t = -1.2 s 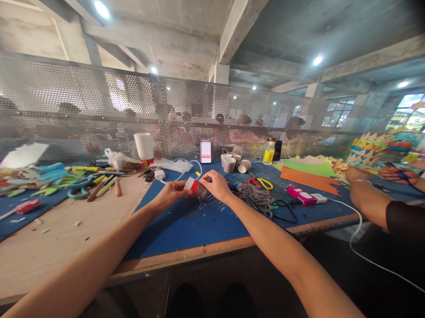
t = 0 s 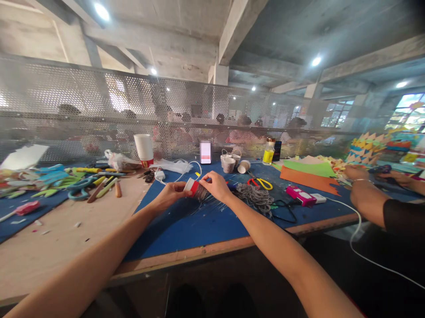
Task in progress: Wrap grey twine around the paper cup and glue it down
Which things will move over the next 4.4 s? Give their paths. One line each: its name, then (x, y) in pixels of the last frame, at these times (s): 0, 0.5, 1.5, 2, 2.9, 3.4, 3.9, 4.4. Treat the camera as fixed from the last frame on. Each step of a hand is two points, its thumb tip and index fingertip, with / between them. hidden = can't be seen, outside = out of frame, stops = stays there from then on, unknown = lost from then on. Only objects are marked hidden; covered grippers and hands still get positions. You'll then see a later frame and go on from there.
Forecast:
red and white paper cup wrapped in twine: (195, 188) (195, 188) (192, 183) (192, 181) (188, 178) stops
blue hot glue gun: (231, 187) (231, 187) (231, 187) (231, 187) (231, 187) (225, 185) (220, 183) (222, 167)
left hand: (194, 193)/(196, 189) (194, 193)/(196, 189) (191, 188)/(192, 185) (188, 183)/(189, 184) unknown
right hand: (200, 181)/(202, 184) (200, 181)/(202, 184) (199, 177)/(199, 180) (197, 181)/(199, 175) (198, 187)/(199, 187) (210, 177)/(211, 177) (225, 188)/(229, 183) (224, 176)/(228, 173)

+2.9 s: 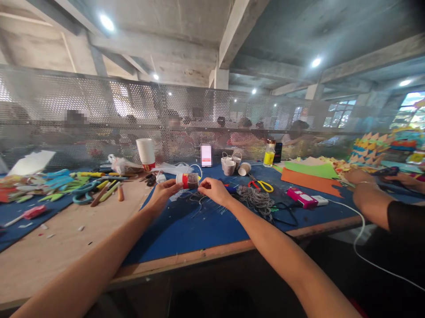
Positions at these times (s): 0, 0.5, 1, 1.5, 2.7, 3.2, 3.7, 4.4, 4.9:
blue hot glue gun: (230, 188) (225, 187) (221, 186) (222, 170) (209, 179) stops
right hand: (198, 190)/(199, 190) (211, 180)/(211, 180) (225, 191)/(229, 186) (224, 179)/(228, 175) (203, 185)/(209, 189) (203, 186)/(208, 188) stops

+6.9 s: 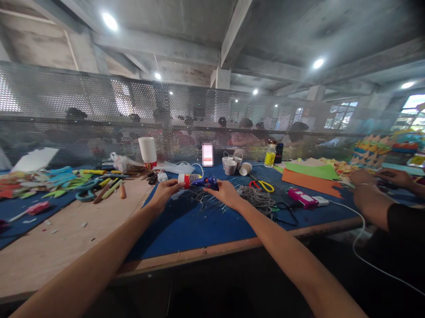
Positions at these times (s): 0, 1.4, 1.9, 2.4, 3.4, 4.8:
red and white paper cup wrapped in twine: (189, 181) (191, 181) (189, 181) (193, 185) (196, 188) (197, 189)
blue hot glue gun: (210, 183) (221, 184) (232, 188) stops
left hand: (186, 184)/(185, 185) (188, 185)/(186, 185) (187, 183)/(186, 184) (190, 186)/(191, 186) (193, 189)/(193, 191) (194, 190)/(193, 193)
right hand: (204, 189)/(207, 185) (225, 187)/(227, 184) (198, 185)/(201, 184) (201, 177)/(201, 178) stops

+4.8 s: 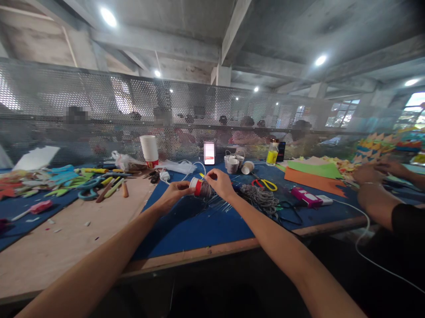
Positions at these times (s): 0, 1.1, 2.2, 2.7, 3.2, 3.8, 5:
red and white paper cup wrapped in twine: (201, 188) (201, 191) (198, 182) (197, 183) (196, 183) (195, 182) (192, 178)
blue hot glue gun: (236, 187) (236, 187) (236, 187) (236, 187) (236, 187) (236, 187) (224, 182)
left hand: (197, 189)/(197, 191) (197, 191)/(198, 192) (192, 184)/(194, 183) (194, 184)/(194, 185) (192, 183)/(193, 185) (191, 182)/(191, 183) (188, 179)/(189, 180)
right hand: (206, 177)/(207, 179) (206, 181)/(207, 183) (202, 182)/(204, 176) (201, 186)/(203, 177) (206, 182)/(206, 182) (206, 185)/(207, 185) (228, 189)/(230, 184)

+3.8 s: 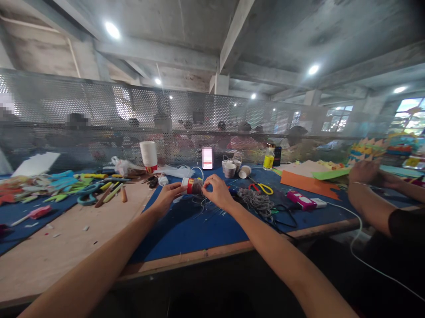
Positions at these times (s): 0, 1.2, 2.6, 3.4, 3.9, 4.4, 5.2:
blue hot glue gun: (232, 190) (221, 187) (211, 181) stops
right hand: (204, 189)/(205, 189) (225, 193)/(227, 188) (205, 188)/(207, 182) (205, 188)/(209, 183) stops

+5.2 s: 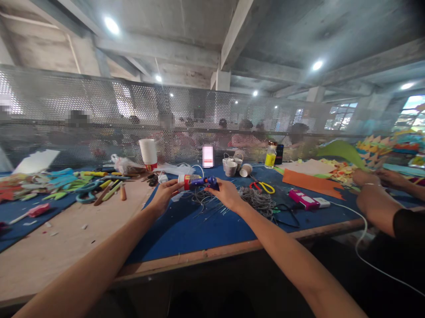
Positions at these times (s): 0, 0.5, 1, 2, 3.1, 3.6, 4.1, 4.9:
red and white paper cup wrapped in twine: (189, 182) (189, 182) (190, 182) (191, 184) (189, 181) (190, 182) (195, 188) (198, 191)
blue hot glue gun: (210, 183) (210, 183) (211, 182) (213, 178) (231, 188) stops
left hand: (186, 182)/(186, 183) (186, 182)/(186, 184) (187, 183)/(186, 184) (188, 184)/(188, 186) (185, 181)/(186, 182) (187, 183)/(187, 184) (192, 187)/(192, 190) (194, 191)/(194, 193)
right hand: (205, 189)/(210, 184) (205, 189)/(210, 185) (206, 188)/(211, 183) (206, 184)/(210, 182) (205, 183)/(208, 181) (201, 179)/(202, 181) (204, 172)/(204, 176) (206, 173)/(206, 177)

